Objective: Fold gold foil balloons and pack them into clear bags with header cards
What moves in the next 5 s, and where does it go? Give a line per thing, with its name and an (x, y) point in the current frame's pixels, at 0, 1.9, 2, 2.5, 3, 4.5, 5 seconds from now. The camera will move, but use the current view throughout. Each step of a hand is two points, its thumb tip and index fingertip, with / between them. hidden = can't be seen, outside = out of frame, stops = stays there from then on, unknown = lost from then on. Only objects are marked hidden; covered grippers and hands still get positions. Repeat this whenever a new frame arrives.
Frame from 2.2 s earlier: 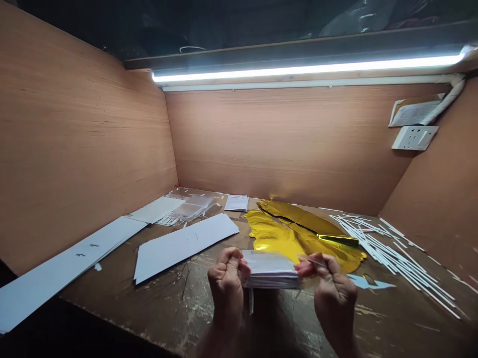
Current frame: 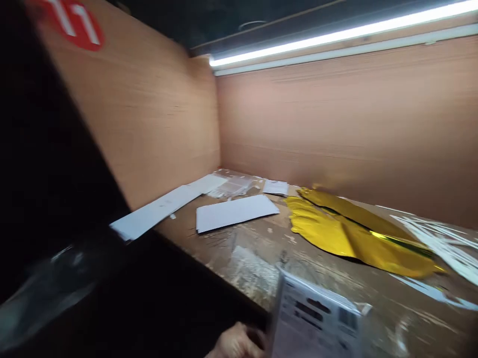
gold foil balloon: hidden (364, 203) (364, 203) (359, 201) (356, 183) (343, 242) (339, 226)

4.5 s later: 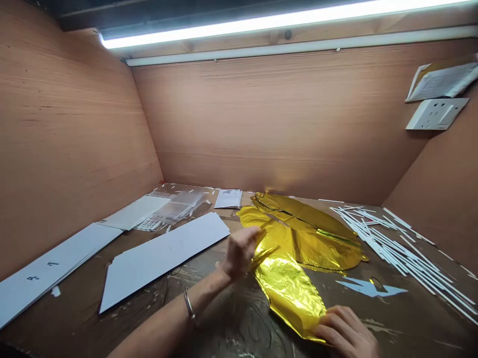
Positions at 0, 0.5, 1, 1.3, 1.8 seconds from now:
gold foil balloon: (288, 286) (279, 271) (281, 280) (281, 284) (288, 277)
left hand: (259, 239)/(263, 241) (300, 336)/(293, 317) (290, 343)/(291, 305) (286, 351)/(290, 303) (288, 346)/(291, 284)

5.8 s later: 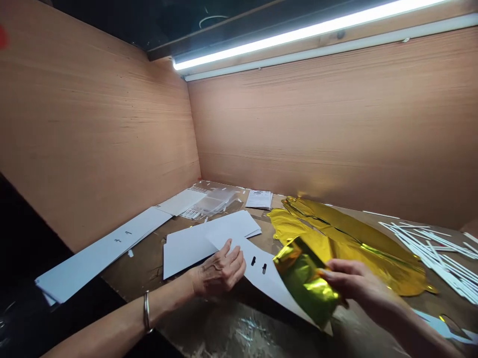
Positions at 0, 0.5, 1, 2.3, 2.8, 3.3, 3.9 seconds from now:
gold foil balloon: (308, 280) (293, 294) hidden hidden hidden hidden hidden
white header card: (258, 266) (261, 263) (295, 288) hidden hidden (326, 242) (312, 266)
clear plastic bag: hidden hidden hidden (219, 193) (231, 207) (247, 226) (274, 280)
left hand: (238, 271)/(247, 266) (244, 238)/(241, 230) (301, 329)/(292, 273) (232, 201)/(232, 203) unknown
right hand: (319, 273)/(331, 288) (306, 287)/(317, 290) (309, 265)/(318, 272) unknown

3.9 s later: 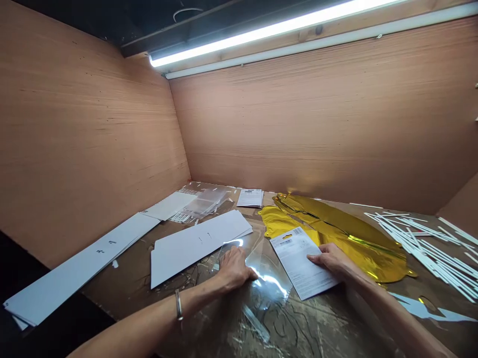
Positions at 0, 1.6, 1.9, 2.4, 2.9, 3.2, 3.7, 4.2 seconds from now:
white header card: (302, 261) hidden (296, 328) (297, 305) (324, 307) (325, 305) (320, 298) (313, 288)
clear plastic bag: (265, 278) (274, 272) (262, 263) (286, 270) (333, 256) (327, 283) (320, 296) (313, 290)
left hand: (256, 276)/(245, 263) (268, 258)/(262, 267) (257, 258)/(256, 270) (264, 256)/(263, 266) (314, 286)/(315, 286) (317, 293)/(324, 286) (308, 310)/(316, 308) (304, 295)/(311, 295)

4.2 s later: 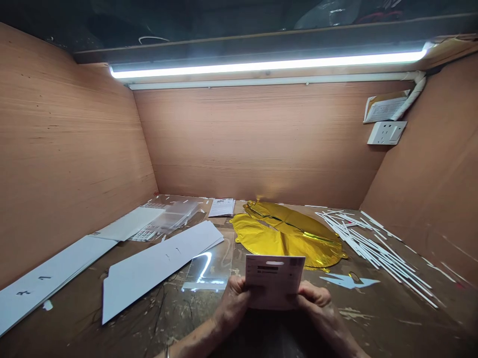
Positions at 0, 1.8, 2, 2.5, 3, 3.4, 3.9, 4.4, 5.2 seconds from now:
white header card: (273, 281) (269, 245) (271, 245) (267, 255) (265, 267) stops
clear plastic bag: (273, 283) (270, 249) (271, 250) (269, 262) (267, 275) (267, 278) (269, 278) (264, 273) (264, 270)
white straw: hidden (331, 259) (318, 265) (286, 273) hidden hidden hidden hidden hidden
left hand: (265, 288)/(271, 287) (274, 264)/(270, 268) (275, 264)/(271, 267) (271, 285)/(272, 284) (278, 279)/(273, 258) (279, 282)/(274, 259) (277, 288)/(277, 267) (263, 300)/(269, 303) (243, 287)/(253, 281)
right hand: (292, 292)/(293, 305) (356, 269)/(348, 271) (334, 272)/(330, 281) (293, 271)/(296, 271) (290, 298)/(287, 301) (294, 309)/(293, 317) (405, 289)/(385, 274) (289, 285)/(294, 297) (284, 292)/(274, 282)

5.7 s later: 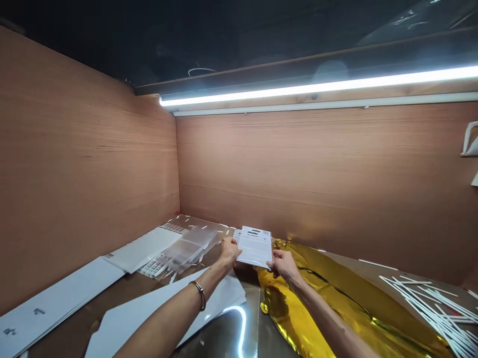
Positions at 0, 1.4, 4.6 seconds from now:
white header card: (255, 247) (246, 242) (246, 242)
clear plastic bag: (255, 247) (246, 242) (246, 242)
gold foil balloon: hidden (339, 276) outside
left hand: (241, 248)/(240, 245) (367, 343)/(348, 303) unknown
right hand: (266, 260)/(265, 256) (410, 322)/(409, 330) outside

